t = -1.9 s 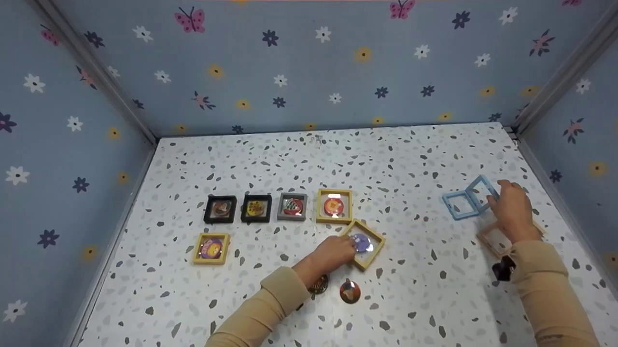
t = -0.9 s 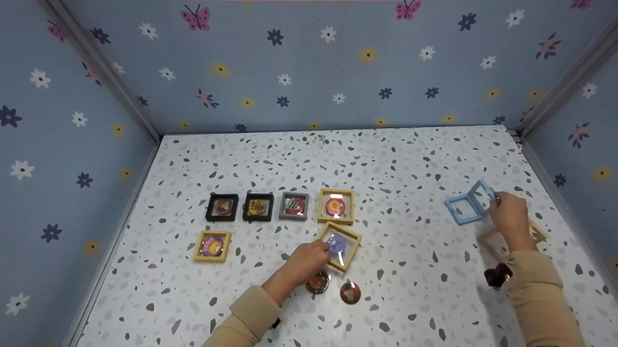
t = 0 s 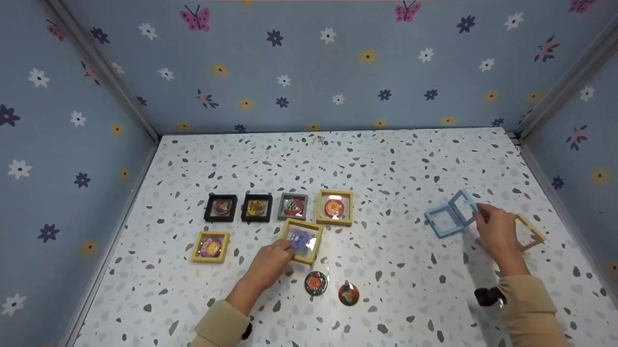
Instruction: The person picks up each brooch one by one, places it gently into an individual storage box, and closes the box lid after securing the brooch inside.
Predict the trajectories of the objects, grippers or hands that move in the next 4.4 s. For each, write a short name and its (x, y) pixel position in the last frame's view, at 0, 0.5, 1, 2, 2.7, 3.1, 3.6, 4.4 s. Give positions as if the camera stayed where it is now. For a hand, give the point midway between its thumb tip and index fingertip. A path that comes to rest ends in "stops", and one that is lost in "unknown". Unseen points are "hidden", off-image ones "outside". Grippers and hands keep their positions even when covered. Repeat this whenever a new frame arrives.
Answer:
large yellow box with purple brooch: (300, 241) (283, 241) (267, 243) (253, 247) stops
light blue hinged box: (451, 216) (435, 226) (417, 236) (376, 252) (368, 256) stops
left hand: (286, 252) (269, 251) (253, 253) (240, 257) (239, 257) (245, 255) (277, 257) (311, 277)
right hand: (468, 203) (453, 214) (434, 223) (391, 237) (381, 243) stops

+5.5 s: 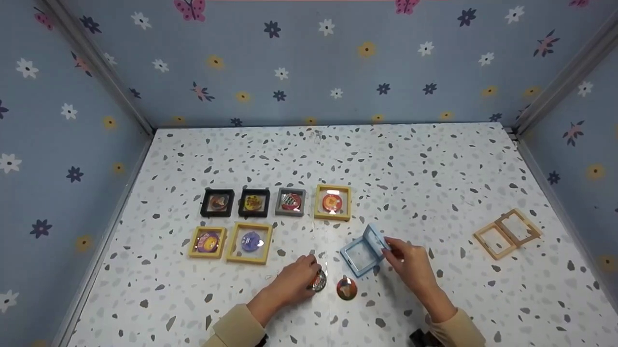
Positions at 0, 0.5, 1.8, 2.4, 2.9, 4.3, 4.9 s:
round dark brooch with orange center: (316, 280) (331, 262) (361, 255) stops
left hand: (310, 275) (325, 260) (355, 249) (353, 251) (341, 251) stops
right hand: (376, 241) (376, 241) (376, 241) (375, 241) (373, 243) (349, 264) (349, 266)

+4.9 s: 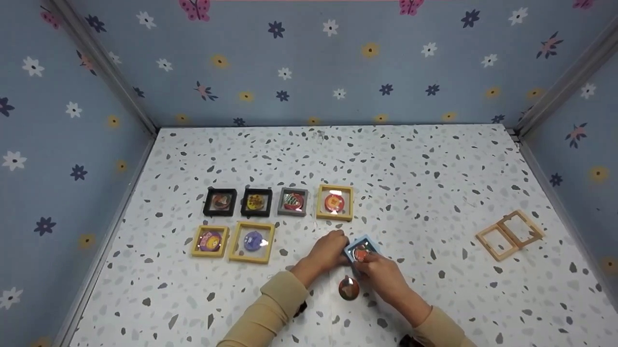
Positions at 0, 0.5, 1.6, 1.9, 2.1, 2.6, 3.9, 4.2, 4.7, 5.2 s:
light blue hinged box: (363, 253) (363, 252) (365, 257) (366, 256) (365, 256) (359, 256) (333, 254) (326, 252) (314, 248) (304, 244)
tan hinged box: (510, 235) (510, 235) (510, 235) (510, 235) (510, 235) (510, 235) (509, 235) (509, 235) (499, 235) (478, 237)
round dark brooch with orange center: (362, 254) (362, 254) (364, 257) (365, 256) (364, 256) (358, 256) (332, 253) (325, 251) (313, 247) (303, 244)
left hand: (342, 250) (342, 250) (352, 254) (350, 256) (350, 256) (346, 256) (319, 257) (314, 254) (306, 247) (296, 244)
right hand: (351, 266) (351, 266) (424, 228) (463, 217) (482, 213) (517, 215) (524, 222) (525, 224) (519, 225) (498, 224)

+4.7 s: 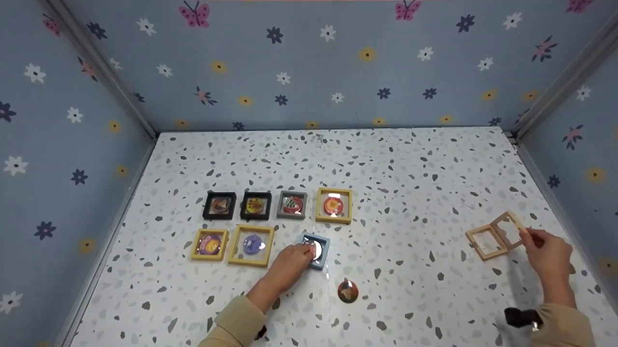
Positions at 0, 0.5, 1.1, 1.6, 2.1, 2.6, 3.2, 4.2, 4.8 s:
light blue hinged box: (313, 251) (303, 247) (295, 246) stops
tan hinged box: (496, 237) (476, 239) (447, 244) (419, 251) (393, 257) (378, 262) (371, 264) stops
round dark brooch with orange center: (312, 250) (302, 247) (295, 246) stops
left hand: (305, 250) (295, 247) (287, 247) (285, 244) (285, 245) (302, 253) (328, 276) (347, 299) (345, 295)
right hand: (517, 226) (496, 226) (462, 229) (433, 234) (405, 240) (390, 244) (381, 247) stops

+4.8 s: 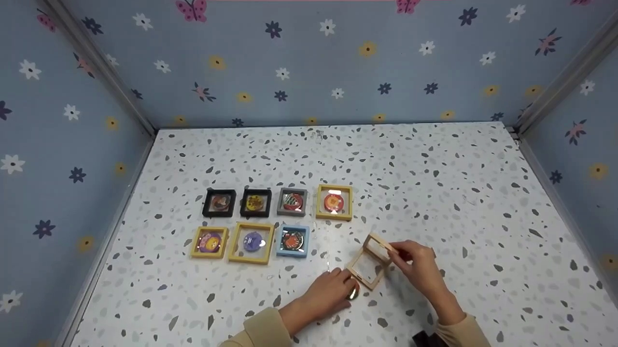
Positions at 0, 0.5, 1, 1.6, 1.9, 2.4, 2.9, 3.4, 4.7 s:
round red-brown brooch: (351, 290) (350, 290) (349, 288) (361, 269) (366, 266) stops
left hand: (346, 292) (346, 286) (343, 284) (358, 266) (363, 260) (365, 259) (365, 261) (354, 267) (346, 264)
right hand: (381, 245) (381, 246) (380, 245) (381, 244) (381, 244) (382, 244) (382, 244) (382, 245) (366, 264)

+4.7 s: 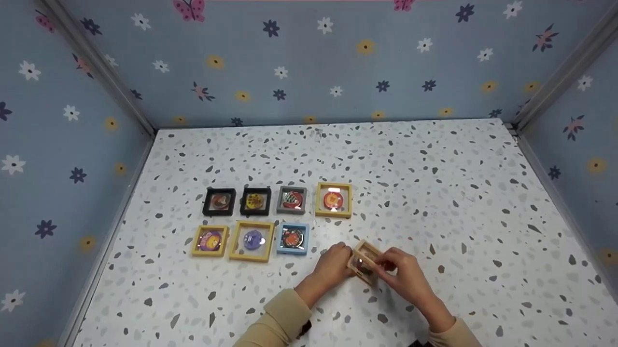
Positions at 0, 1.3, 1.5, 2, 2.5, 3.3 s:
tan hinged box: (366, 262) (367, 260) (367, 259) (362, 259) (352, 256) hidden
round red-brown brooch: (365, 263) (365, 263) (366, 261) (362, 260) (353, 256) hidden
left hand: (346, 261) (346, 262) (346, 262) (341, 262) (330, 243) unknown
right hand: (365, 261) (357, 275) (357, 276) (355, 274) (347, 267) unknown

